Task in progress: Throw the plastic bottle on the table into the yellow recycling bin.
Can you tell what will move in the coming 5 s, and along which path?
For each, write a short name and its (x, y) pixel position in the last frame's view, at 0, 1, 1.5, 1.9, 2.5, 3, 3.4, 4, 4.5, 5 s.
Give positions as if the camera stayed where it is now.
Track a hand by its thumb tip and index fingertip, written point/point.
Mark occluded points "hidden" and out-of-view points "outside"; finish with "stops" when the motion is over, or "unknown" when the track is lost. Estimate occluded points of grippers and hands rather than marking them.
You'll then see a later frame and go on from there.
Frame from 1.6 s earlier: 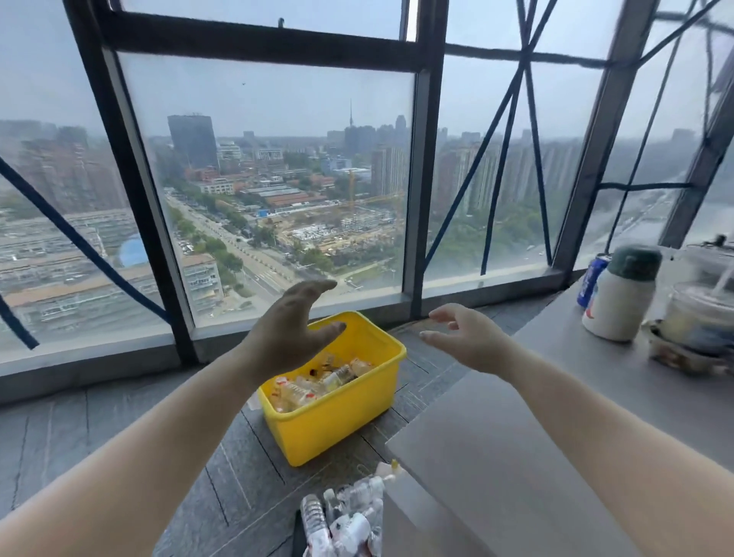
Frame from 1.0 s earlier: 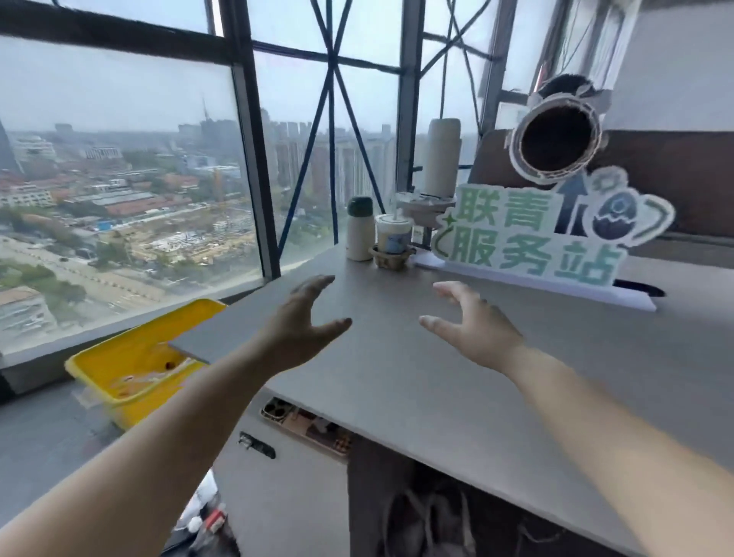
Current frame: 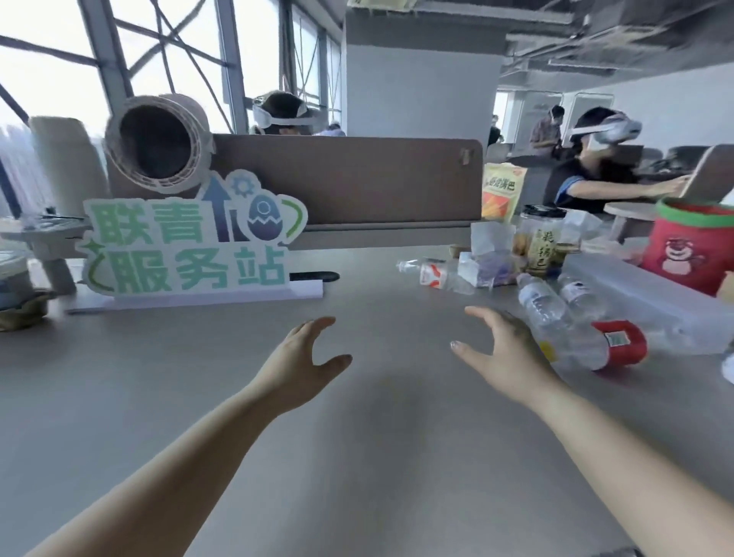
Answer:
cola bottle with yellow cap: (602, 346) (594, 337) (573, 322) (580, 331) (550, 285) outside hidden hidden hidden hidden
clear water bottle with red-white label: (436, 276) (436, 276) (436, 276) (432, 290) (367, 248) outside hidden hidden hidden hidden
left hand: (349, 352)/(335, 310) (449, 290)/(435, 260) (457, 296)/(452, 259) (449, 303)/(444, 265) (394, 288)/(361, 234) outside unknown
right hand: (452, 344)/(464, 310) (581, 365)/(571, 310) (564, 354)/(552, 305) (578, 359)/(557, 304) (510, 332)/(520, 262) outside/(78, 326) unknown

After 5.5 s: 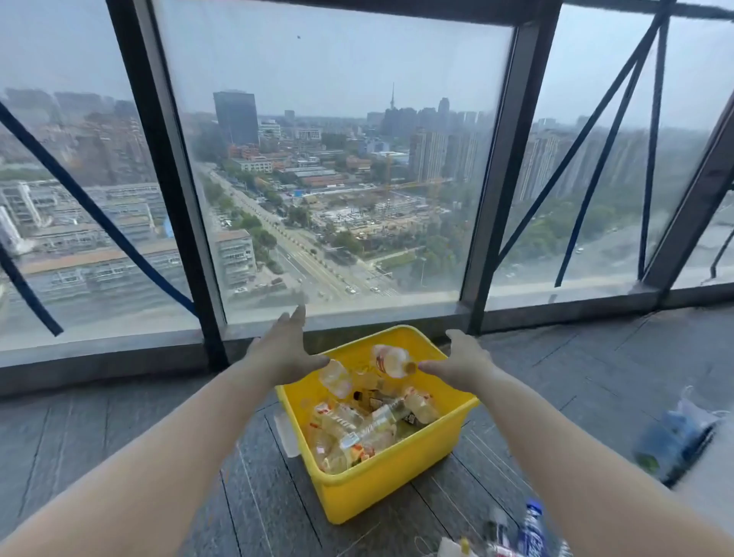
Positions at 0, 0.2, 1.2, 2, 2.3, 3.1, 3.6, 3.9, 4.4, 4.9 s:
right hand: (418, 360)/(451, 333) (430, 371)/(455, 347) unknown

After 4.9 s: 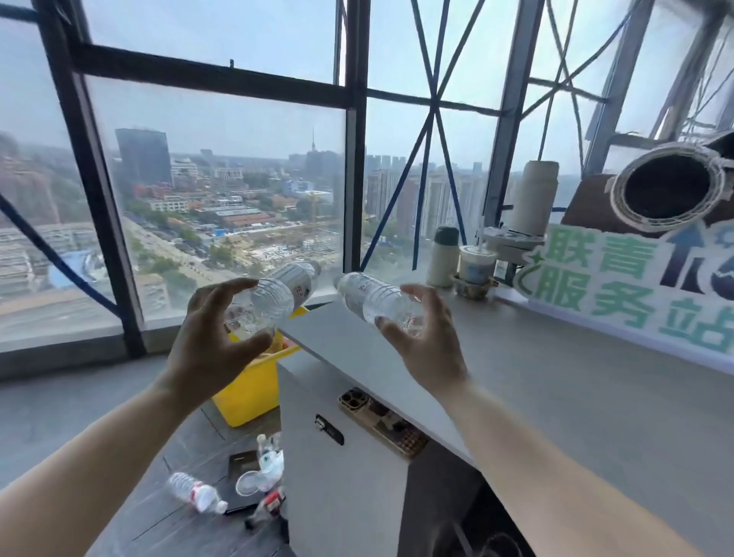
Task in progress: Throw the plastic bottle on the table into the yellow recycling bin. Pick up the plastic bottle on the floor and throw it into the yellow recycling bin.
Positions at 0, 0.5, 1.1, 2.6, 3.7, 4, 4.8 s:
small clear water bottle with white label: (273, 299) (172, 272) (145, 259) hidden hidden hidden hidden
small clear water bottle with white label: (381, 302) (249, 271) (213, 256) hidden hidden hidden hidden
clear water bottle with red-white label: (196, 493) (196, 493) (196, 493) (196, 493) (203, 510) (198, 518) (226, 459)
water bottle with green mountain logo: hidden hidden hidden (254, 397) (271, 451) (273, 455) (275, 441)
left hand: (272, 335)/(259, 278) (168, 296)/(158, 254) (142, 273)/(134, 242) (219, 343)/(218, 336) (195, 489)/(206, 473) (190, 494)/(205, 477) (211, 437)/(207, 431)
right hand: (380, 318)/(400, 287) (258, 281)/(282, 264) (224, 266)/(245, 253) (259, 351)/(272, 351) (265, 462)/(287, 447) (264, 465)/(286, 449) (263, 429)/(277, 428)

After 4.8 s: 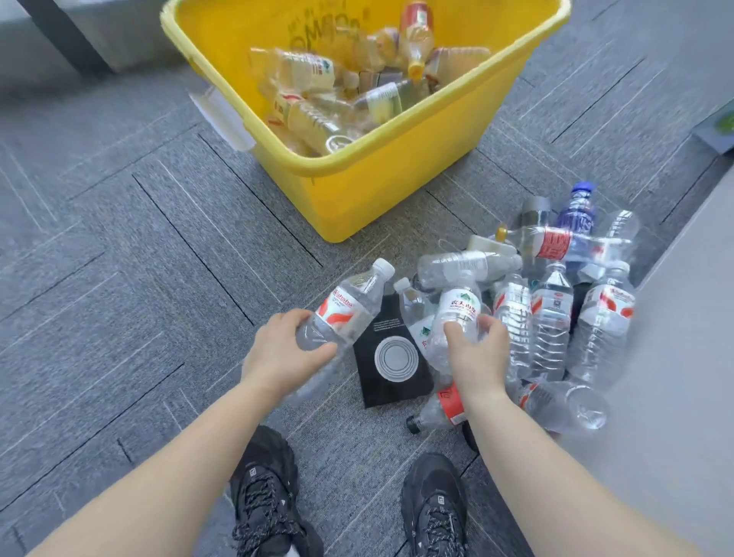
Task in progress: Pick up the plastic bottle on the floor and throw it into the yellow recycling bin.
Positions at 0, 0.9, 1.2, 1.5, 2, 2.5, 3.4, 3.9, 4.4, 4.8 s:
clear water bottle with red-white label: (342, 316) (348, 75) stops
water bottle with green mountain logo: (456, 322) (344, 139) stops
clear water bottle with white label: (464, 269) (464, 269) (464, 269) (464, 269) (472, 268) (452, 262) (357, 56) (343, 104) stops
ribbed water bottle with red-white label: (514, 322) (514, 322) (514, 322) (514, 322) (514, 311) (520, 305) (415, 38) hidden hidden hidden
water bottle with green mountain logo: (419, 322) (419, 322) (419, 322) (419, 322) (419, 322) (419, 322) (419, 322) (419, 322) (419, 322) (434, 340)
ribbed water bottle with red-white label: (559, 405) (559, 405) (559, 405) (559, 405) (559, 405) (559, 405) (559, 405) (559, 405) (559, 405) (545, 399)
left hand: (335, 341)/(312, 309) (381, 157)/(358, 124) (429, 255)/(412, 223) (446, 274)/(432, 244) (452, 282)/(444, 243) (442, 268)/(424, 243) (338, 25)/outside (424, 156)/(411, 136) (450, 295)/(447, 262) (439, 312)/(446, 283)
right hand: (449, 321)/(475, 312) (511, 218)/(525, 217) (520, 289)/(547, 295) (520, 311)/(562, 316) (492, 322)/(543, 322) (500, 320)/(538, 322) (460, 72)/(460, 85) (526, 257)/(532, 266) (535, 371)/(581, 365) (558, 391)/(582, 380)

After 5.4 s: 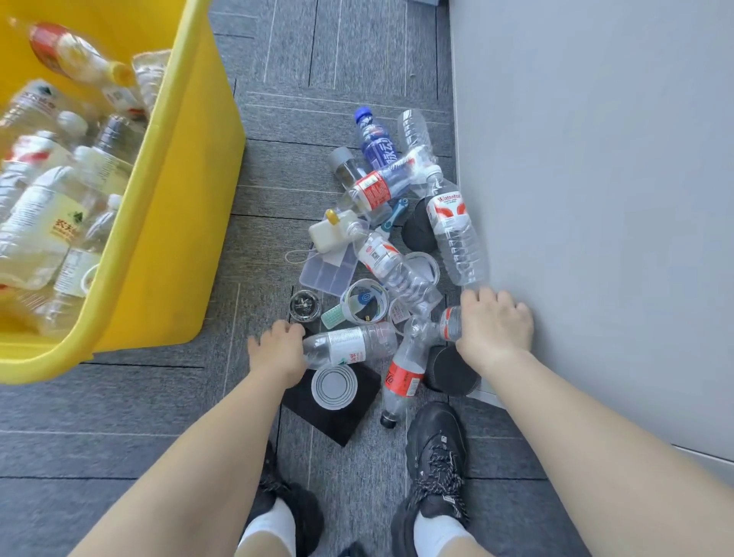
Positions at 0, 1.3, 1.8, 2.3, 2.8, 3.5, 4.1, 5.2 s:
water bottle with green mountain logo: (347, 346) outside (2, 89) stops
ribbed water bottle with red-white label: (459, 324) (175, 140) (93, 97) stops
ribbed water bottle with red-white label: (393, 270) (393, 270) (393, 270) (393, 270) (387, 258) (388, 263) (115, 141) (97, 161)
ribbed water bottle with red-white label: (455, 230) (455, 230) (455, 230) (455, 230) (448, 216) (447, 212) (267, 149) outside
left hand: (304, 358)/(300, 335) outside (53, 295)/(54, 271) (313, 270)/(296, 250) (391, 254)/(354, 242) (402, 253)/(369, 247) (89, 123)/(32, 95) (307, 230)/(289, 202)
right hand: (465, 322)/(468, 296) outside/(152, 63) (341, 269)/(373, 250) (438, 281)/(473, 261) (428, 247)/(466, 210) (433, 237)/(468, 216) (234, 145)/(282, 126) (423, 249)/(454, 235)

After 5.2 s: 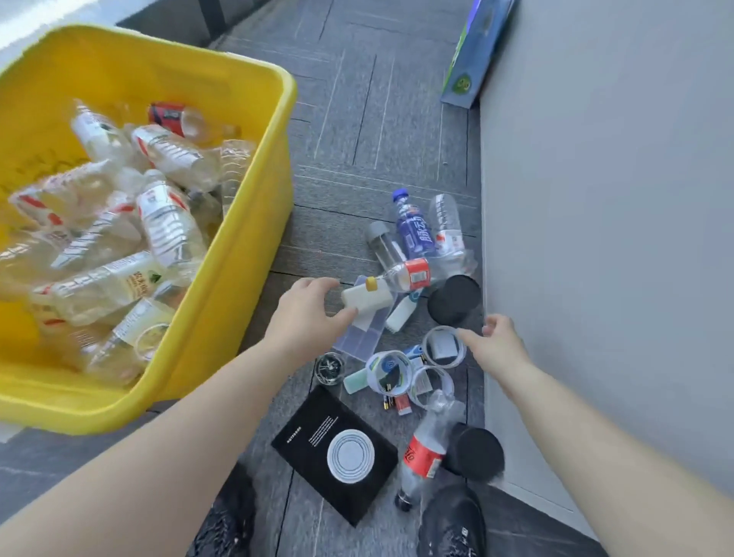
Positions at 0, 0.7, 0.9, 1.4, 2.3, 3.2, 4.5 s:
cola bottle with yellow cap: (422, 272) (422, 272) (422, 272) (422, 270) (26, 17) outside hidden
cola bottle with black cap: (427, 449) (423, 446) (429, 413) (433, 350) (227, 165) hidden hidden
left hand: (354, 305)/(337, 275) (360, 335)/(343, 312) (373, 308)/(354, 282) (378, 284)/(368, 272) outside (292, 188)/(281, 166) (405, 254)/(369, 249)
right hand: (457, 329)/(485, 316) (427, 402)/(457, 387) (428, 379)/(452, 364) (440, 307)/(457, 299) (307, 100)/(307, 130) (436, 205)/(443, 222) (410, 243)/(429, 237)

